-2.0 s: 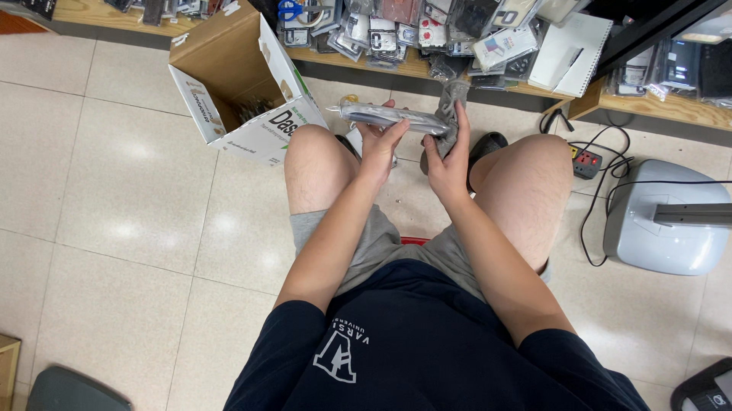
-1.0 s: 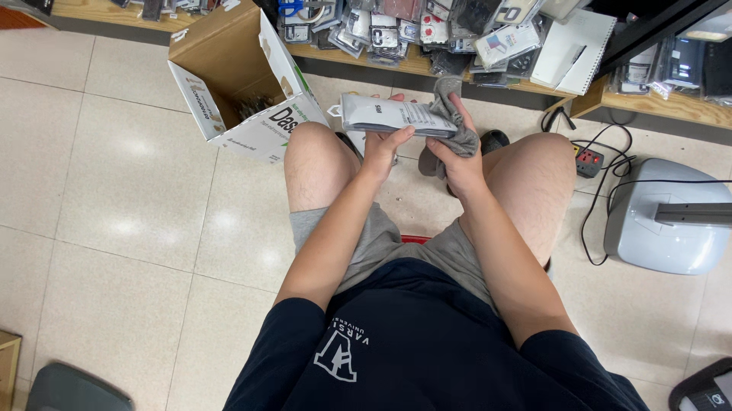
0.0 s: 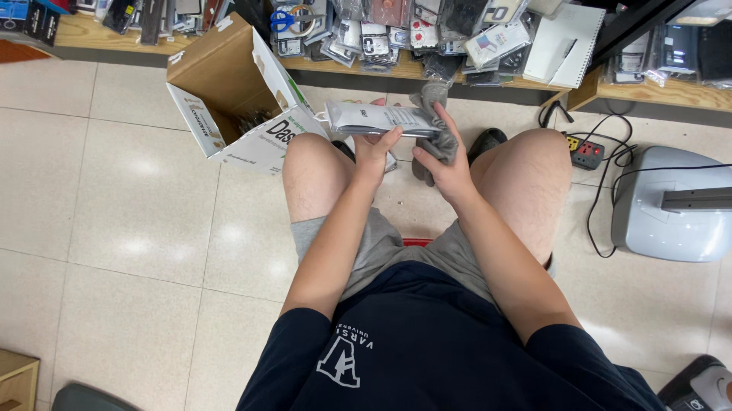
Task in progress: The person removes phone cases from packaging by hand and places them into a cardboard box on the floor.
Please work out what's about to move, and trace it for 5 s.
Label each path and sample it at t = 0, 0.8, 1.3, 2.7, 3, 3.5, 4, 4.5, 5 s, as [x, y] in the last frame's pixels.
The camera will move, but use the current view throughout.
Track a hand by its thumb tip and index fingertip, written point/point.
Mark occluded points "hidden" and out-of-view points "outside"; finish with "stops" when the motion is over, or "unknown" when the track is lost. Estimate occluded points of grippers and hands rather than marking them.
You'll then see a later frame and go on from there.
gray cleaning cloth: [437, 131] [429, 133] [428, 151] [466, 121] [420, 146] [414, 139] [465, 112] [472, 108] [412, 155]
phone case in white IRIS package: [382, 119] [380, 118] [379, 106] [439, 146] [410, 132] [395, 125] [426, 142] [429, 135] [369, 100]
left hand: [405, 129]/[377, 100] [408, 131]/[366, 97] [404, 118]/[341, 91] [444, 158]/[451, 138] [411, 129]/[423, 127] [405, 129]/[422, 117] [415, 148]/[427, 158] [424, 137]/[421, 135] [361, 106]/[363, 102]
right hand: [415, 148]/[440, 103] [420, 143]/[432, 109] [445, 125]/[426, 108] [461, 116]/[444, 117] [408, 150]/[393, 165] [401, 156]/[400, 136] [454, 113]/[470, 79] [464, 108]/[473, 90] [403, 147]/[412, 111]

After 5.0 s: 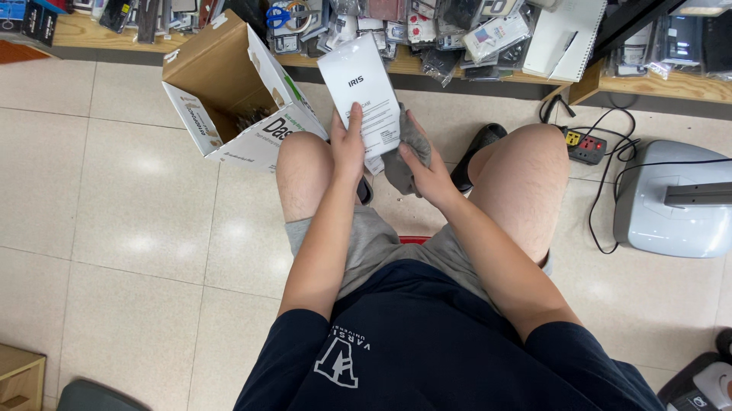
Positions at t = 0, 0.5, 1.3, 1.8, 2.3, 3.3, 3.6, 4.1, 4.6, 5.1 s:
gray cleaning cloth: [407, 153] [455, 118] [441, 105] [445, 125] [421, 142] [418, 146] [408, 157] [425, 143] [424, 121] [399, 97]
phone case in white IRIS package: [363, 97] [419, 128] [444, 149] [412, 133] [378, 109] [381, 111] [353, 101] [363, 100] [372, 103] [381, 130]
left hand: [355, 103]/[357, 99] [425, 139]/[394, 106] [453, 187]/[448, 133] [399, 130]/[400, 110] [370, 112]/[368, 110] [375, 105]/[378, 112] [340, 93]/[343, 96] [348, 95]/[350, 93] [349, 102]/[354, 94] [360, 104]/[353, 92]
right hand: [398, 144]/[406, 108] [436, 112]/[435, 109] [472, 107]/[451, 115] [430, 120]/[431, 114] [416, 132]/[414, 141] [410, 128]/[404, 132] [412, 150]/[406, 147] [417, 160]/[430, 133] [432, 122]/[461, 86] [386, 157]/[382, 147]

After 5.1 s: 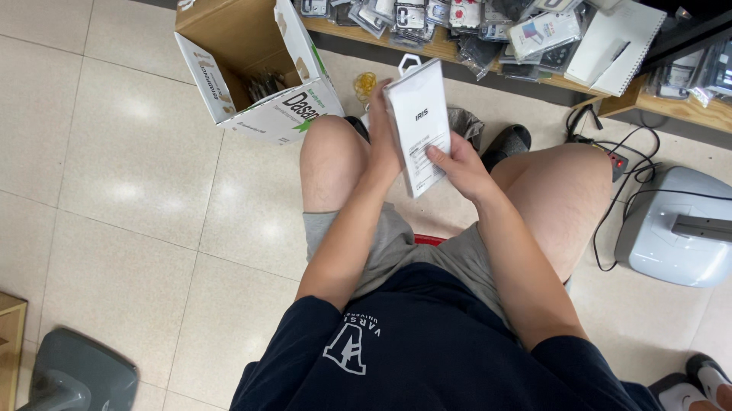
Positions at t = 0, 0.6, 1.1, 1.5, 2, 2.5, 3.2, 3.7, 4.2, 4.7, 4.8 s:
phone case in white IRIS package: [420, 127] [405, 140] [420, 132] [415, 127] [373, 80] hidden hidden hidden hidden hidden hidden
stack of packaged phone cases: [385, 128] [385, 128] [385, 128] [427, 123] [388, 64] [380, 94] [383, 82] [389, 84] [378, 102] [377, 86] [376, 88]
star-patterned phone case in clear bag: hidden hidden hidden hidden [419, 51] [393, 69] [447, 60] [450, 58] [393, 76] [380, 79] [378, 81]
left hand: [403, 96]/[395, 80] [340, 118]/[300, 102] [347, 172]/[312, 153] [351, 177]/[341, 169] [374, 118]/[328, 81] [392, 95]/[381, 64] [380, 108]/[399, 85] [384, 114]/[399, 87] [389, 101]/[410, 80] [372, 89]/[418, 52] [370, 87]/[414, 50]
right hand: [421, 157]/[417, 144] [405, 147]/[422, 141] [420, 140]/[457, 121] [415, 140]/[432, 136] [375, 101]/[401, 86] [387, 151]/[402, 80] [458, 120]/[471, 99] [461, 99]/[489, 84] [390, 148]/[399, 106] [375, 183]/[387, 119] [373, 178]/[382, 125]

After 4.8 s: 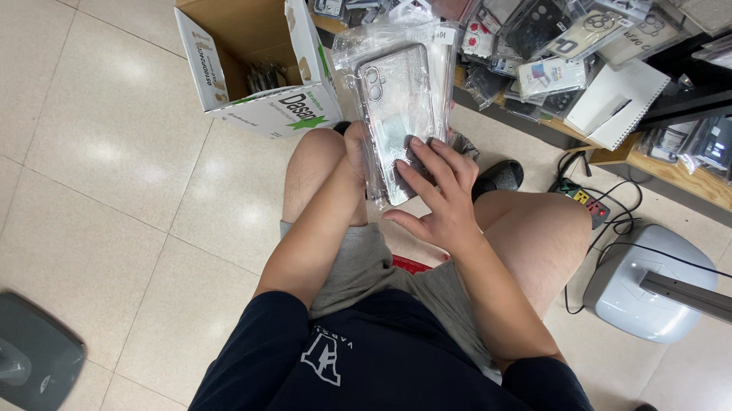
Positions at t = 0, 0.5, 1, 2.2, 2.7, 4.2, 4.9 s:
stack of packaged phone cases: [395, 120] [390, 106] [393, 106] [471, 88] [427, 93] [423, 110] [423, 110]
star-patterned phone case in clear bag: [400, 118] [472, 98] [469, 97] [447, 100] [630, 83] [524, 114] [493, 94]
left hand: [391, 122]/[441, 91] [381, 122]/[425, 93] [374, 124]/[413, 97] [420, 112]/[422, 84] [397, 98]/[412, 93] [449, 101]/[451, 99] [477, 123]/[482, 125]
right hand: [379, 215]/[398, 164] [492, 148]/[512, 137] [485, 137]/[500, 124] [454, 126]/[465, 114] [613, 128]/[600, 110] [536, 128]/[571, 117] [482, 127]/[490, 115]

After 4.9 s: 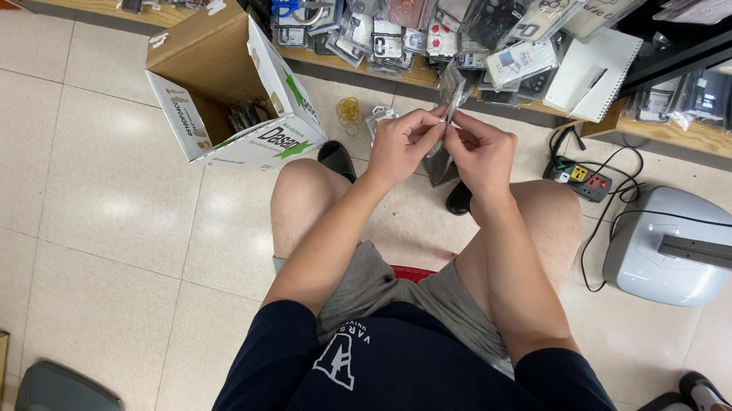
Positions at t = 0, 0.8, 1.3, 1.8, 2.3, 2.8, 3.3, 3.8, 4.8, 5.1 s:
star-patterned phone case in clear bag: [451, 94] [454, 93] [456, 89] [451, 82] [451, 74] [454, 80] [455, 83] [453, 88] stops
left hand: [439, 124]/[445, 125] [448, 138]/[446, 146] [446, 133]/[444, 143] [450, 132]/[456, 137] [454, 126]/[453, 115] [451, 120]/[446, 110] [446, 120]/[442, 111] [442, 113]/[447, 116] [445, 128]/[448, 127] [442, 123]/[445, 121]
right hand: [449, 126]/[453, 113] [460, 135]/[458, 119] [460, 131]/[458, 116] [475, 127]/[462, 121] [466, 121]/[455, 106] [459, 126]/[452, 112] [452, 127]/[448, 117] [455, 125]/[450, 114] [464, 127]/[453, 124] [455, 123]/[451, 123]

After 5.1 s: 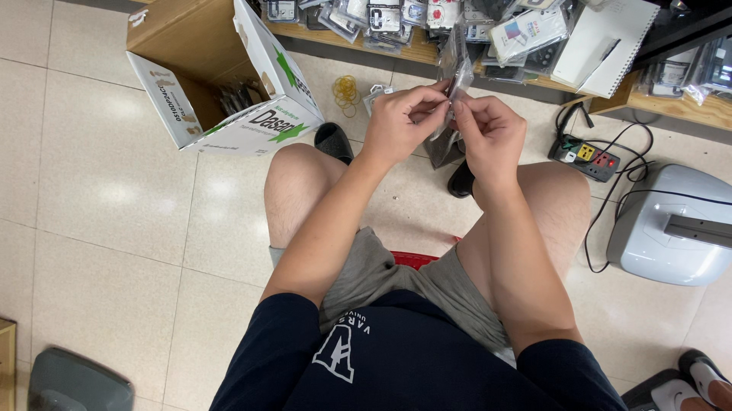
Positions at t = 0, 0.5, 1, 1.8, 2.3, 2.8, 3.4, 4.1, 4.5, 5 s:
star-patterned phone case in clear bag: [454, 71] [455, 66] [457, 68] [453, 68] [455, 70] [458, 66] [454, 66] [453, 71] [452, 73] [452, 87]
left hand: [443, 105]/[447, 102] [446, 107]/[452, 106] [451, 111]/[441, 115] [451, 104]/[448, 99] [446, 101]/[442, 102] [442, 103]/[439, 115] [443, 111]/[444, 119] [444, 104]/[438, 113] [449, 110]/[444, 112] [426, 108]/[420, 112]
right hand: [457, 104]/[453, 105] [458, 103]/[459, 104] [466, 100]/[469, 106] [454, 113]/[459, 123] [453, 112]/[460, 123] [454, 104]/[458, 108] [453, 113]/[455, 112] [458, 112]/[464, 114] [458, 114]/[459, 125] [478, 107]/[482, 118]

